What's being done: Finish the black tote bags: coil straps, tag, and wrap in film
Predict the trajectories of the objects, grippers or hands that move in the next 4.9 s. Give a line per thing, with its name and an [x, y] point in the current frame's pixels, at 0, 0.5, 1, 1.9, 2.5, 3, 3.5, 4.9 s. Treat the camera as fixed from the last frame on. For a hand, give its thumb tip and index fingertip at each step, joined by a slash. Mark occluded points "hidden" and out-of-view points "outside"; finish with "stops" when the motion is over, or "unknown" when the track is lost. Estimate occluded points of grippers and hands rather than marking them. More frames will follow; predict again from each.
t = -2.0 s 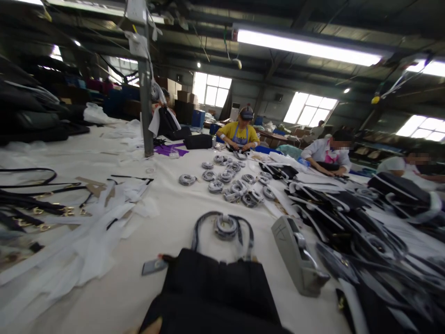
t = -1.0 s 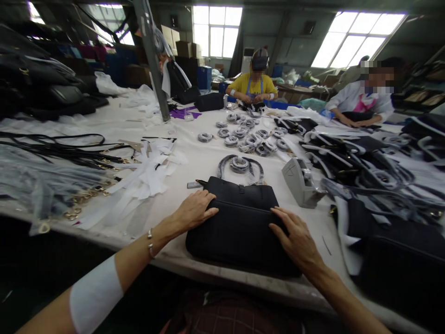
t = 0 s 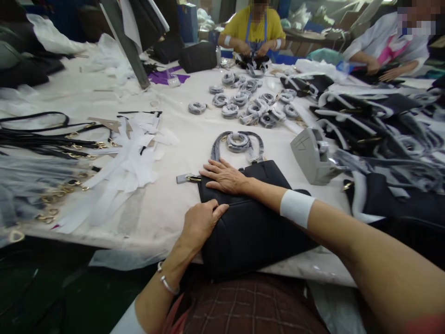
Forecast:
black tote bag: [252, 221] [257, 219] [252, 220] [250, 183] [250, 188] [247, 187] [242, 185] [245, 188]
translucent film strip: [132, 258] [132, 258] [132, 258] hidden hidden hidden hidden [440, 190]
left hand: [226, 205]/[217, 213] [223, 201]/[220, 198] [220, 241]/[225, 217] [214, 169]/[209, 163] [240, 178]/[243, 177] [237, 177]/[245, 176] [251, 199]/[250, 200] [251, 191]/[250, 194]

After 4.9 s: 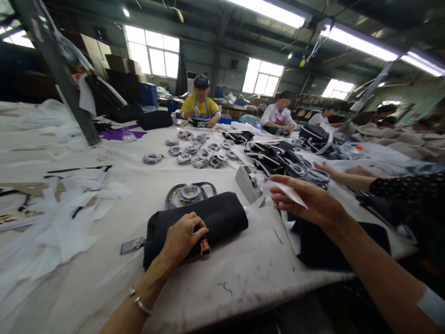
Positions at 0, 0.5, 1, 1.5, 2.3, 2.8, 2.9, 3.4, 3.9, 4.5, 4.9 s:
black tote bag: [198, 227] [198, 228] [198, 227] [198, 227] [196, 229] [196, 228] [199, 225] [203, 223] [205, 223] [204, 226] [209, 225]
translucent film strip: [289, 194] [277, 209] [278, 217] [276, 211] [210, 210] [217, 216] [214, 221] [208, 227] [210, 227] [204, 229] [203, 230]
left hand: [204, 229]/[203, 232] [204, 228]/[203, 232] [204, 229]/[203, 232] [204, 228]/[203, 232] [202, 228]/[203, 231] [200, 229]/[203, 232] [197, 229]/[201, 231] [186, 219]/[193, 213] [176, 234]/[179, 218] [169, 234]/[164, 239] [122, 302]/[131, 290]
right hand: [294, 188]/[276, 185] [254, 243]/[250, 233] [251, 212]/[250, 208] [269, 200]/[261, 200] [206, 232]/[197, 222] [208, 230]/[199, 219] [205, 237]/[195, 222] [190, 249]/[184, 228] [192, 246]/[183, 229] [193, 247]/[180, 235] [193, 247]/[180, 236]

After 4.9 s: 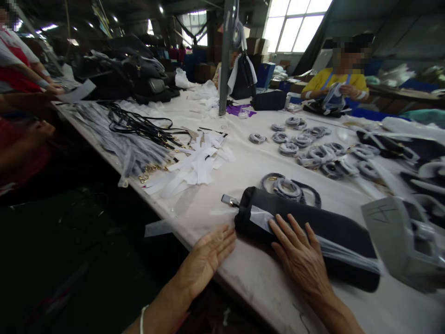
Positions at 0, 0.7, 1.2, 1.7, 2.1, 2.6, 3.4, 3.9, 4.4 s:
black tote bag: [306, 237] [306, 234] [302, 227] [302, 229] [302, 229] [295, 224] stops
translucent film strip: [306, 239] [294, 231] [307, 241] [313, 240] [313, 242] [309, 236] stops
left hand: [223, 233]/[226, 229] [268, 225]/[265, 228] [275, 219]/[277, 217] [279, 222]/[274, 225] stops
right hand: [277, 241]/[270, 222] [277, 239]/[270, 221] [274, 238]/[270, 219] [274, 239]/[272, 218] [282, 241]/[289, 219] [355, 241]/[343, 241] [369, 245]/[357, 259] [362, 236]/[360, 250] [361, 237]/[360, 248]

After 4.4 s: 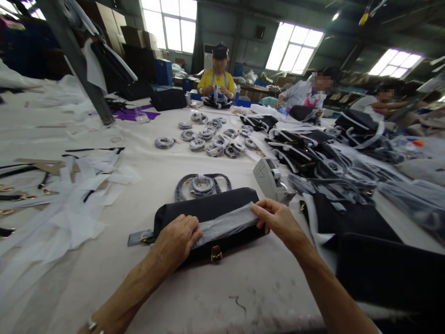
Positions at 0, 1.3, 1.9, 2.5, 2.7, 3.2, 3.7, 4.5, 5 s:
translucent film strip: [224, 225] [206, 228] [205, 230] stops
left hand: [199, 230]/[194, 237] [231, 243]/[235, 230] [245, 250]/[248, 222] [245, 246]/[247, 222] [244, 243]/[247, 223] [242, 241]/[248, 224] stops
right hand: [249, 206]/[253, 213] [253, 213]/[258, 220] [261, 206]/[266, 206] [265, 213]/[261, 213] [264, 211]/[265, 215] [263, 211]/[263, 214] [264, 215]/[259, 213] [293, 180]/[293, 185] unknown

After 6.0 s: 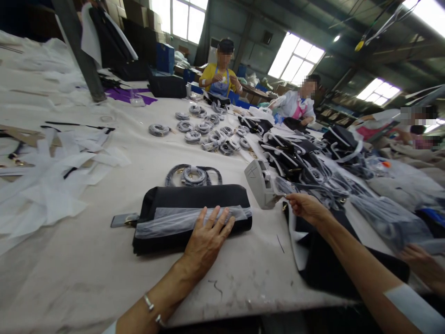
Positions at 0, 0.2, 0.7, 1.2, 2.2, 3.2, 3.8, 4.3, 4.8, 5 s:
right hand: [287, 197]/[290, 199] [281, 202]/[286, 206] [246, 210]/[248, 214] [234, 211]/[244, 210] [278, 188]/[278, 188] [279, 203]/[284, 209] [240, 216]/[244, 219] [247, 212]/[255, 208] [243, 188]/[241, 182] [232, 190]/[235, 177]

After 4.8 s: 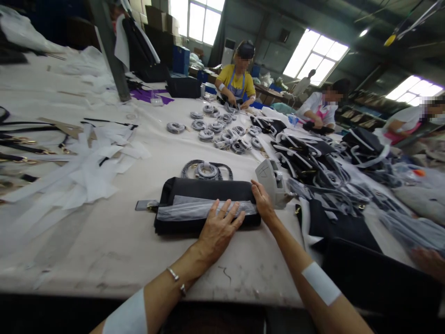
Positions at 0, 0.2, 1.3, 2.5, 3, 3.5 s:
black tote bag: [207, 206] [212, 205] [212, 207] [210, 206] [217, 205] [224, 268]
translucent film strip: [204, 210] [205, 209] [210, 209] [217, 209] [216, 214] hidden
left hand: [236, 222]/[245, 214] [237, 223]/[245, 213] [179, 210]/[174, 209] [201, 223]/[206, 194] [170, 197]/[164, 181] [145, 221]/[147, 210]
right hand: [254, 185]/[252, 180] [243, 186]/[246, 174] [230, 190]/[234, 180] [230, 190]/[234, 180] [258, 183]/[255, 183] [270, 221]/[264, 223]

